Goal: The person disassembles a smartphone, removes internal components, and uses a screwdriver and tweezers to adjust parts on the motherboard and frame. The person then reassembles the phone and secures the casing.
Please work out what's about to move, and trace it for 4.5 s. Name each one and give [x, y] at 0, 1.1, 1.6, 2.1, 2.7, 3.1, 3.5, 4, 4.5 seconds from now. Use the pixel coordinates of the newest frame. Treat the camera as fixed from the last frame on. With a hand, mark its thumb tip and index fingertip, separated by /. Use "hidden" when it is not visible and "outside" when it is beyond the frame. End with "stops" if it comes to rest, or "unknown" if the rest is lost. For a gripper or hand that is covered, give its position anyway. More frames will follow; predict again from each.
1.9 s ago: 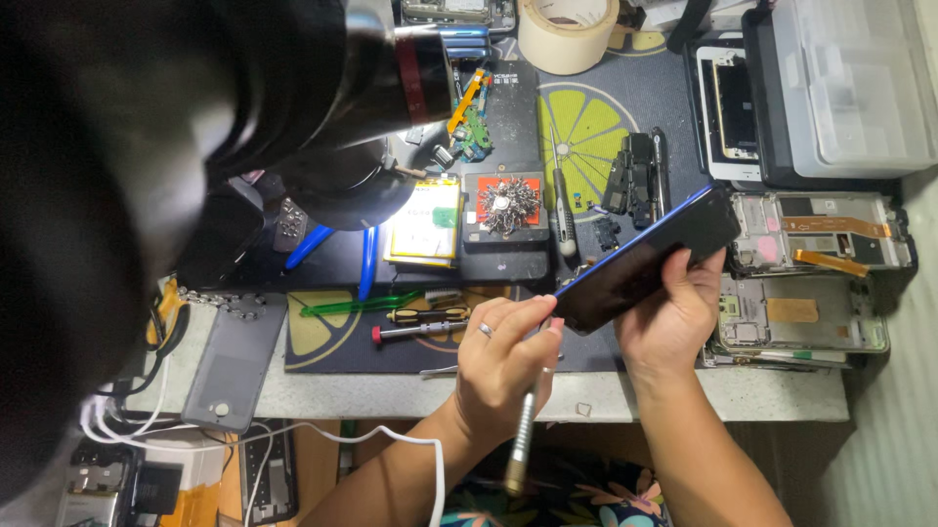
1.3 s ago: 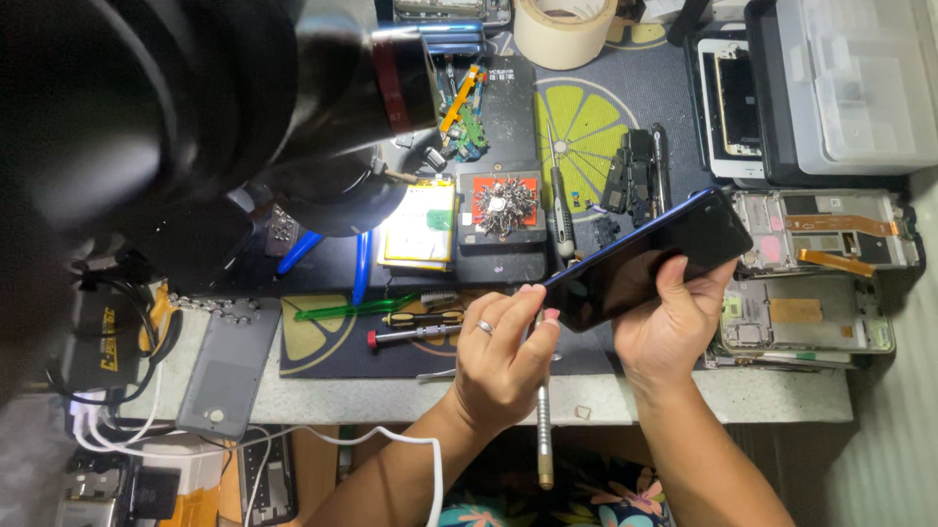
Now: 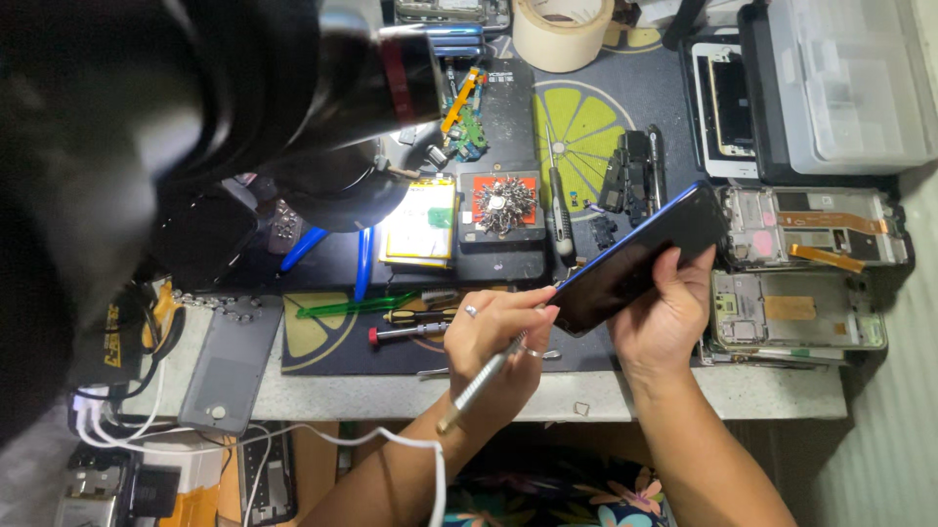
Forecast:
blue smartphone with black screen: [638, 259] [637, 262] [633, 261] [637, 262] [652, 263] [644, 303] [634, 332] [573, 322] [567, 311]
silver craft knife with ridged handle: [485, 379] [461, 318] [460, 308] [421, 339] [453, 346] stops
thin metal pry spudger: [488, 365] [488, 365] [488, 365] [488, 365] [488, 365] [473, 349] [458, 333] [437, 310] [439, 334]
left hand: [555, 312]/[541, 314] [551, 310]/[533, 309] [552, 319]/[534, 310] [425, 350]/[428, 331] [437, 378]/[443, 357] [464, 388]/[477, 370] [458, 376]/[474, 365] [454, 323]/[445, 306] [505, 322]/[501, 314]
right hand: [677, 249]/[686, 219] [677, 248]/[682, 219] [675, 249]/[664, 235] [680, 249]/[667, 239] [699, 254]/[712, 222] [675, 319]/[739, 306] [657, 366]/[696, 331] [617, 341]/[657, 305] [622, 321]/[638, 293]

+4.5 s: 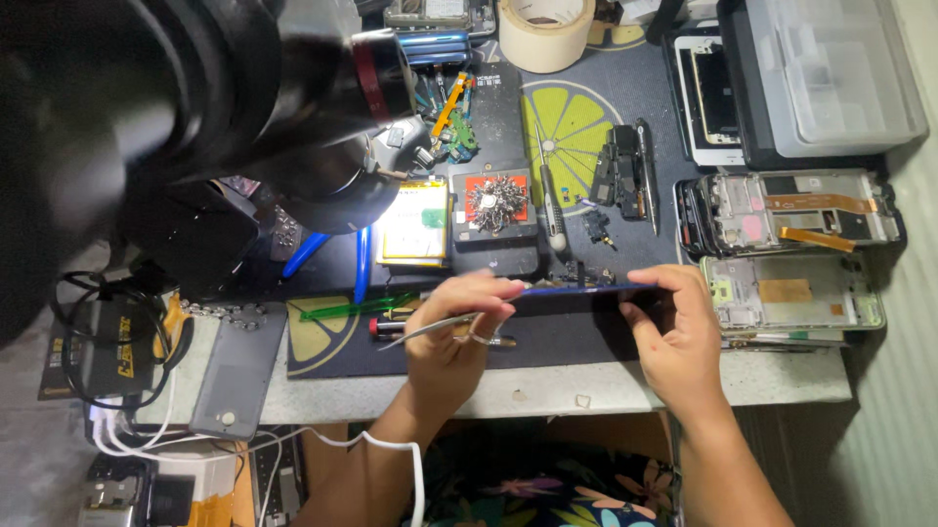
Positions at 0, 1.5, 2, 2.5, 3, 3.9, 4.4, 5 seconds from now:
blue smartphone with black screen: [567, 297] [581, 291] [585, 295] [586, 300] [585, 302] [596, 301] stops
thin metal pry spudger: [440, 325] [548, 354] [548, 356] [548, 370] [542, 391] [542, 373] [539, 385] [545, 364]
left hand: [505, 311]/[499, 302] [591, 328]/[600, 318] [599, 324]/[596, 320] [608, 323]/[593, 327] stops
right hand: [625, 306]/[639, 276] [599, 299]/[629, 277] [607, 300]/[629, 287] [607, 302]/[625, 295] [608, 302]/[628, 294] [603, 304]/[638, 291] [605, 305]/[639, 294] [600, 314]/[636, 299]

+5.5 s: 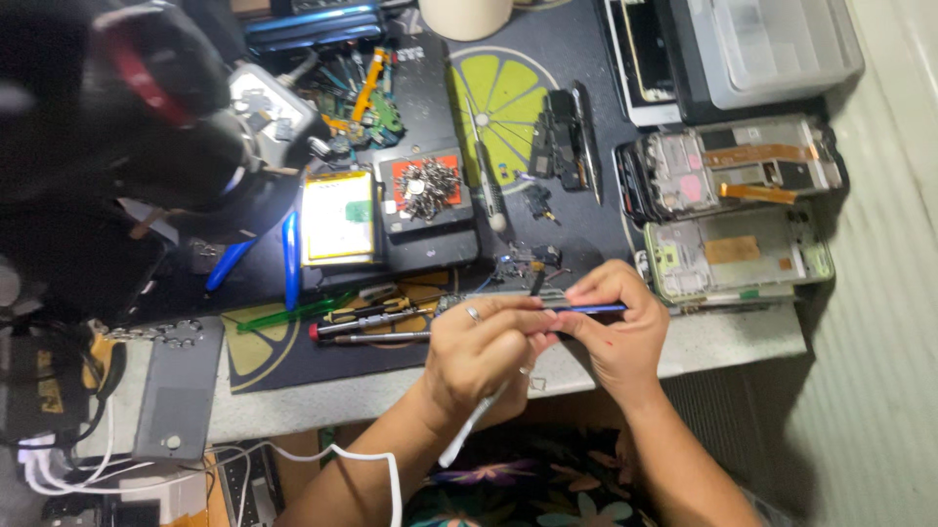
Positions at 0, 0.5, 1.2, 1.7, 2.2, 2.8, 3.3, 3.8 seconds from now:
blue smartphone with black screen: [539, 312] [538, 306] [540, 269] [535, 262] [532, 265] [531, 268] [530, 266] [536, 282]
thin metal pry spudger: [491, 398] [494, 415] [494, 342] [512, 335] [530, 350] [519, 341] [508, 269] [516, 313]
left hand: [553, 330]/[535, 340] [550, 332]/[526, 347] [554, 295]/[540, 297] [563, 292]/[558, 291] [560, 292]/[564, 280] [559, 280]/[561, 280] [569, 265]/[552, 261] [577, 306]/[560, 282]
right hand: [550, 311]/[580, 306] [553, 306]/[583, 302] [564, 274]/[589, 259] [564, 267]/[591, 246] [554, 265]/[589, 244] [548, 265]/[588, 251] [551, 270]/[585, 257] [553, 284]/[590, 265]

